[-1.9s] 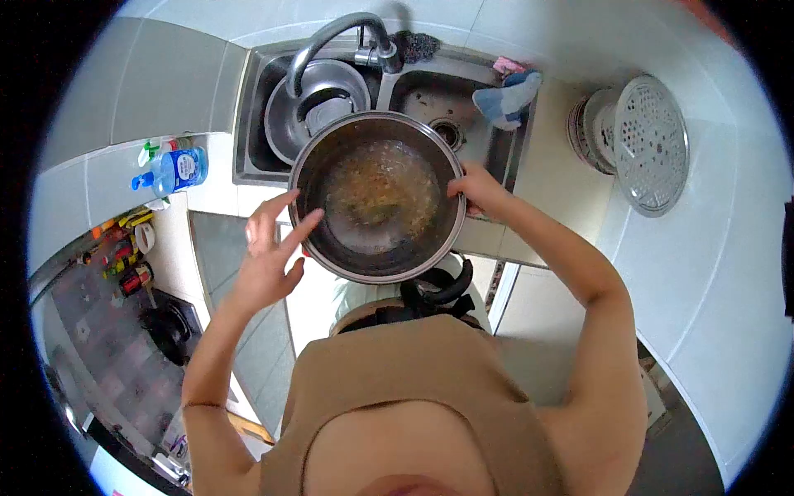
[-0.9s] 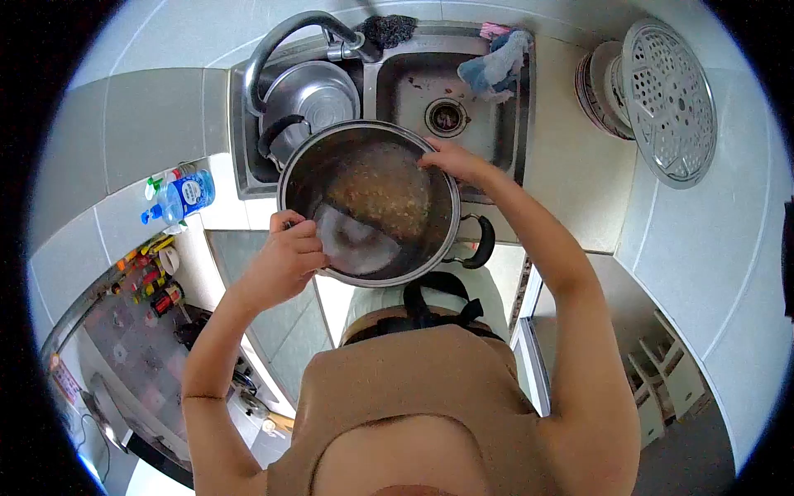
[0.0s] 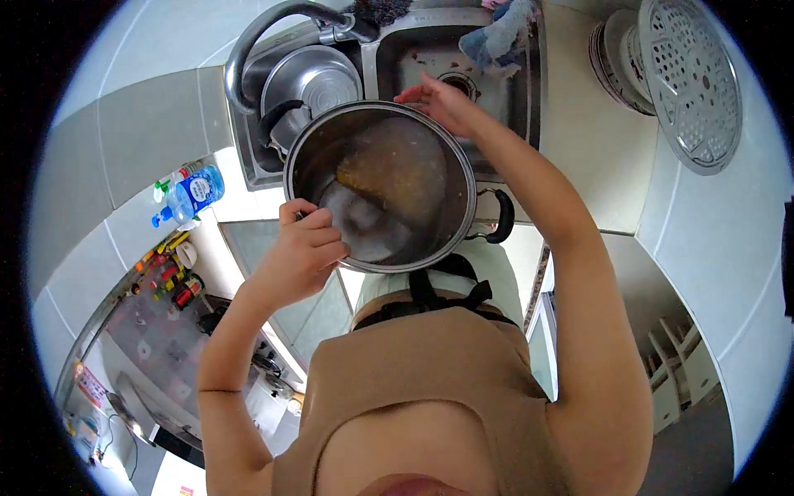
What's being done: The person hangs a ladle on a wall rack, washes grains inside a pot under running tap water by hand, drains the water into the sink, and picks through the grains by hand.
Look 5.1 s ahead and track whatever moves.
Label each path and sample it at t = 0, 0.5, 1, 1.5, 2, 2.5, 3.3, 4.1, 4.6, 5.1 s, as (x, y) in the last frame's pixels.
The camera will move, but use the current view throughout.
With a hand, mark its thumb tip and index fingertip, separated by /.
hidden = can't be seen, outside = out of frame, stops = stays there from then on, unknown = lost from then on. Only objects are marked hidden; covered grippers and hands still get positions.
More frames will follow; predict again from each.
steel pot with black handles containing grains: (380, 187) (388, 184) (394, 177) (400, 169) (404, 160) (402, 163) (375, 198) (362, 205) (362, 208) (368, 209)
left hand: (333, 258)/(339, 257) (341, 255)/(347, 255) (351, 250)/(353, 248) (352, 245)/(361, 235) (358, 235)/(366, 223) (356, 234)/(360, 230) (334, 269)/(337, 271) (332, 273)/(330, 277) (336, 275)/(329, 278) (336, 275)/(337, 279)
right hand: (423, 72)/(400, 93) (417, 76)/(406, 96) (421, 83)/(417, 98) (421, 82)/(415, 93) (419, 81)/(412, 91) (421, 82)/(415, 91) (450, 79)/(425, 77) (384, 189)/(359, 175) (378, 181)/(335, 183) (380, 195)/(363, 189)

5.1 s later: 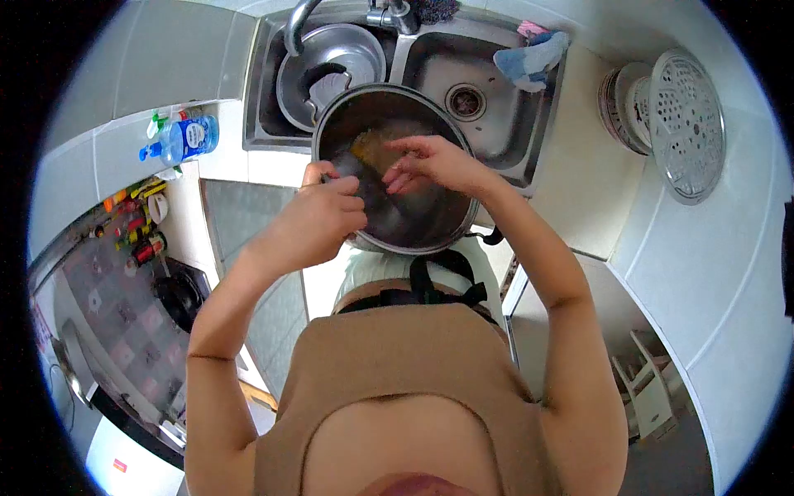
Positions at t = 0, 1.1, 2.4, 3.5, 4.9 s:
steel pot with black handles containing grains: (396, 169) (398, 168) (400, 153) (419, 137) (391, 157)
left hand: (346, 229)/(347, 232) (348, 230)/(349, 233) (336, 220)/(343, 213) (360, 196)/(362, 179) (341, 228)/(346, 222)
right hand: (401, 165)/(383, 157) (409, 177)/(401, 161) (434, 82)/(413, 78) (435, 88)/(425, 96) (408, 126)/(407, 124)

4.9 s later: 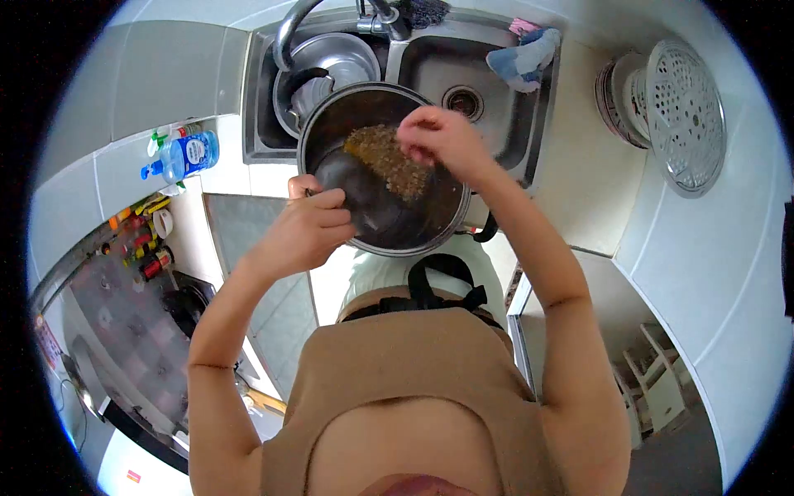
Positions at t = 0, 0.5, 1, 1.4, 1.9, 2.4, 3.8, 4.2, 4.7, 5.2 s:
right hand: (401, 136)/(400, 133) (389, 167)/(373, 146) (397, 178)/(375, 160) (398, 178)/(379, 168) (394, 183)/(373, 164) (393, 167)/(384, 169) (391, 167)/(368, 167) (385, 173)/(383, 193) (396, 166)/(377, 162) (396, 169)/(384, 157)

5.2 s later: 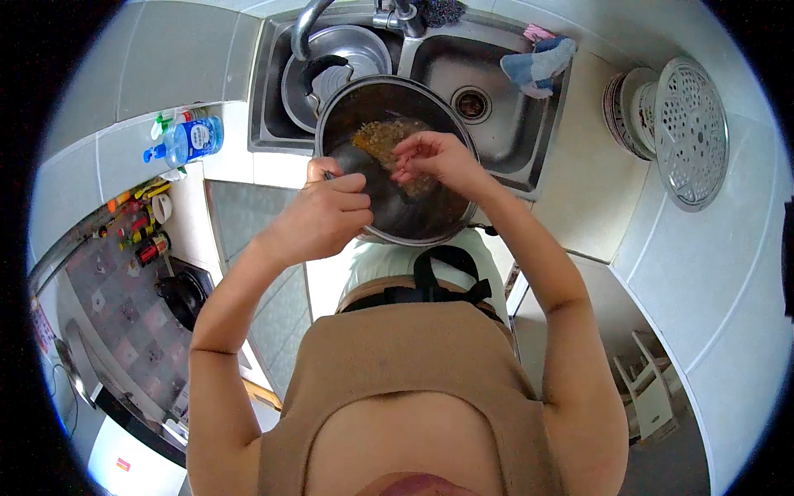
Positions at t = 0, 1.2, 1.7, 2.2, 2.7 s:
steel pot with black handles containing grains: (397, 160) (401, 151) (405, 151) (418, 153) (421, 154)
left hand: (360, 229)/(353, 230) (358, 216)/(364, 208) (352, 222)/(355, 205) (362, 215)/(359, 199) (368, 214)/(358, 193)
right hand: (406, 165)/(395, 152) (473, 105)/(468, 101) (445, 86)/(424, 80) (433, 87)/(412, 86) (431, 91)/(408, 91)

